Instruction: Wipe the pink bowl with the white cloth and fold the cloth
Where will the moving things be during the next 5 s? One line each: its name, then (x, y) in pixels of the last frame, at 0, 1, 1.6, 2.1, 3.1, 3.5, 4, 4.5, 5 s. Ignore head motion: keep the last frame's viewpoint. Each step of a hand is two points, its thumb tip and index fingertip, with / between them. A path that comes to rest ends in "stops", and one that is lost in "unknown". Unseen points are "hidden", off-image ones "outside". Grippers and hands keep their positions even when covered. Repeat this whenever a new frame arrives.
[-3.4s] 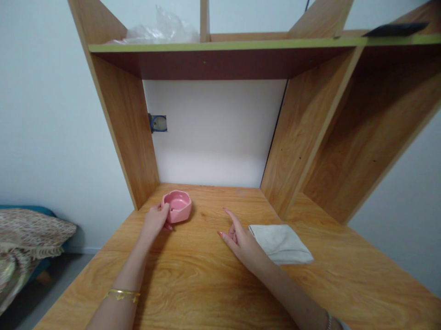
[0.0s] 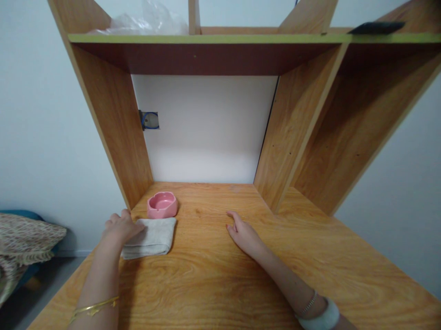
left hand: (142, 222)/(130, 218) (209, 235)/(205, 219) stops

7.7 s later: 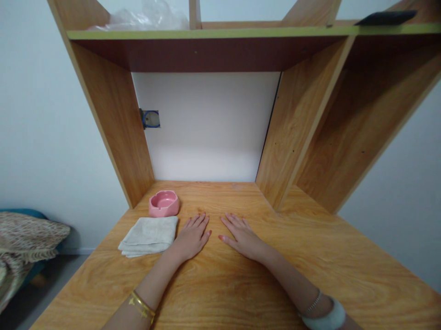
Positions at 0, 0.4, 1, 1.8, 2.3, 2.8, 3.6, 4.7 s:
pink bowl: (164, 204) (164, 204) (164, 204) (164, 204) (164, 204) (164, 204) (164, 204) (189, 206)
white cloth: (149, 236) (149, 236) (149, 236) (149, 236) (149, 236) (143, 237) (213, 226) (233, 212)
left hand: (210, 233)/(209, 219) (211, 233)/(210, 219) (213, 234)/(210, 219) (212, 234)/(209, 218) (211, 230)/(210, 218) (176, 221)/(178, 206) (196, 207)/(195, 198) (182, 208)/(179, 202)

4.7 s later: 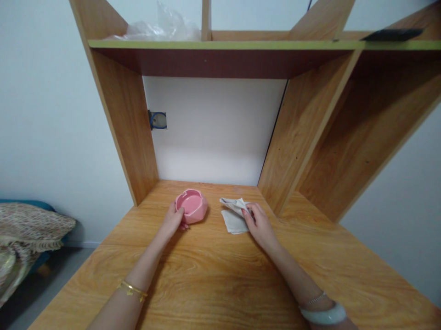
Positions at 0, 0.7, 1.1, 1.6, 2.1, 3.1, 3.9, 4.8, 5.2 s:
pink bowl: (192, 206) (211, 226) (219, 224) (224, 213) (222, 221) (225, 216) (223, 222) (219, 223) (226, 212)
white cloth: (234, 214) (225, 215) (232, 227) (236, 226) (237, 230) (237, 230) (236, 235) (235, 237) (238, 233)
left hand: (185, 208)/(182, 202) (209, 218)/(208, 205) (218, 231)/(214, 199) (228, 239)/(209, 200) (225, 243)/(214, 205) (229, 240)/(213, 207) (224, 239)/(211, 202) (221, 234)/(213, 205) (228, 230)/(215, 206)
right hand: (244, 211)/(242, 211) (226, 224)/(224, 222) (230, 224)/(236, 207) (236, 218)/(241, 201) (235, 218)/(245, 196) (233, 218)/(243, 199) (234, 220)/(240, 197) (234, 222)/(239, 198) (235, 216)/(244, 199)

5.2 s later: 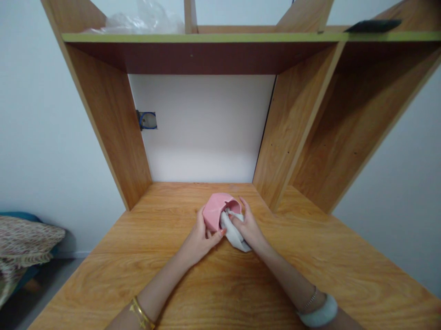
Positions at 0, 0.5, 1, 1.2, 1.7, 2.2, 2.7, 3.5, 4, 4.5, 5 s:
pink bowl: (220, 211) (218, 224) (221, 209) (221, 208) (218, 226) (219, 227) (218, 221) (218, 227) (217, 214) (218, 226) (220, 213)
left hand: (223, 229)/(210, 205) (218, 236)/(212, 211) (222, 229)/(205, 201) (224, 231)/(212, 210) (217, 233)/(217, 215) (219, 230)/(217, 213) (219, 228)/(208, 203) (218, 233)/(211, 210) (220, 229)/(206, 202) (220, 237)/(212, 205) (225, 233)/(212, 207)
right hand: (231, 214)/(238, 196) (230, 220)/(234, 195) (233, 212)/(238, 194) (230, 213)/(238, 194) (229, 216)/(237, 191) (229, 224)/(236, 197) (234, 218)/(237, 194) (231, 223)/(232, 196) (229, 217)/(238, 195) (233, 220)/(235, 194) (229, 214)/(238, 195)

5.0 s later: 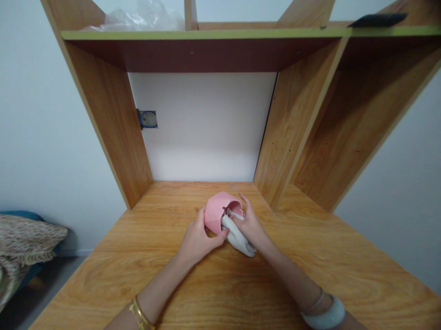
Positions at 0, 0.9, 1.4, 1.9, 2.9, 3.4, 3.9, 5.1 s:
pink bowl: (221, 212) (219, 220) (218, 225) (204, 214) (214, 211) hidden hidden (259, 207)
white cloth: (237, 236) (237, 236) (237, 236) (231, 234) (212, 270) (212, 270) (212, 270) (214, 266)
left hand: (226, 232)/(213, 206) (220, 227)/(209, 204) (219, 228)/(216, 213) (196, 207)/(196, 223) (211, 214)/(204, 212) (212, 221)/(213, 219) (204, 226)/(207, 223) (202, 235)/(205, 230)
right hand: (230, 213)/(238, 195) (234, 215)/(240, 194) (233, 214)/(243, 192) (227, 217)/(233, 199) (226, 215)/(226, 208) unknown

